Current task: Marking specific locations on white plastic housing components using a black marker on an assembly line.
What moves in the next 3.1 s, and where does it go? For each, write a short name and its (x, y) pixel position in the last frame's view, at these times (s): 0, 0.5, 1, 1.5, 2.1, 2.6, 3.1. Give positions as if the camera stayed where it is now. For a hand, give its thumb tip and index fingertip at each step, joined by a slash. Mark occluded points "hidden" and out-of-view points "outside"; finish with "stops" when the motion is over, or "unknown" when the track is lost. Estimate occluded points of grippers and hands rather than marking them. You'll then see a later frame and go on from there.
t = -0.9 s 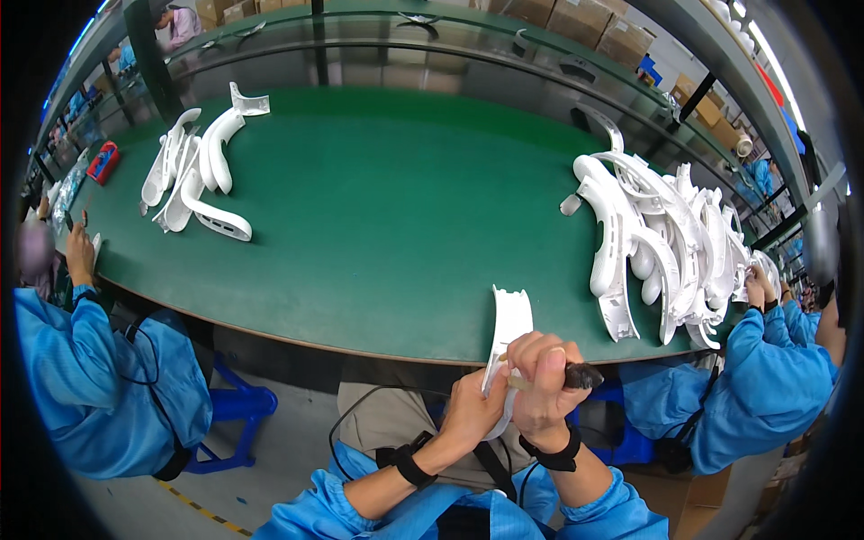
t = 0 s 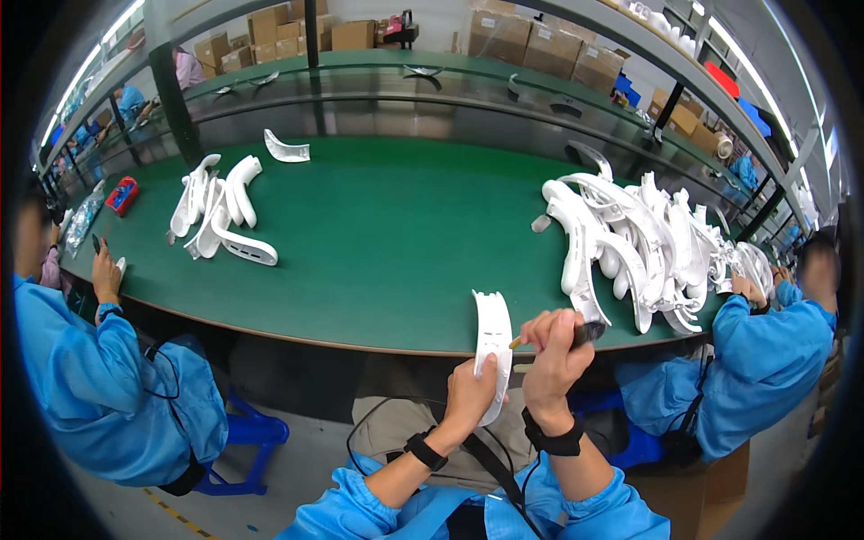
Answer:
curved white plastic housing: (493, 351) (503, 345) (506, 346) (495, 351) (505, 388) (477, 360) (483, 356)
black marker tool: (564, 336) (544, 356) (554, 347) (582, 371) (555, 330) (579, 317) (537, 329)
left hand: (493, 356)/(499, 373) (504, 357)/(505, 371) (506, 358)/(506, 381) (499, 354)/(511, 372) (463, 369)/(501, 388) (474, 363)/(494, 383) (478, 362)/(490, 383)
right hand: (567, 310)/(550, 339) (535, 331)/(527, 352) (555, 327)/(541, 349) (582, 353)/(574, 370) (541, 337)/(544, 336) (575, 300)/(566, 326) (525, 311)/(521, 337)

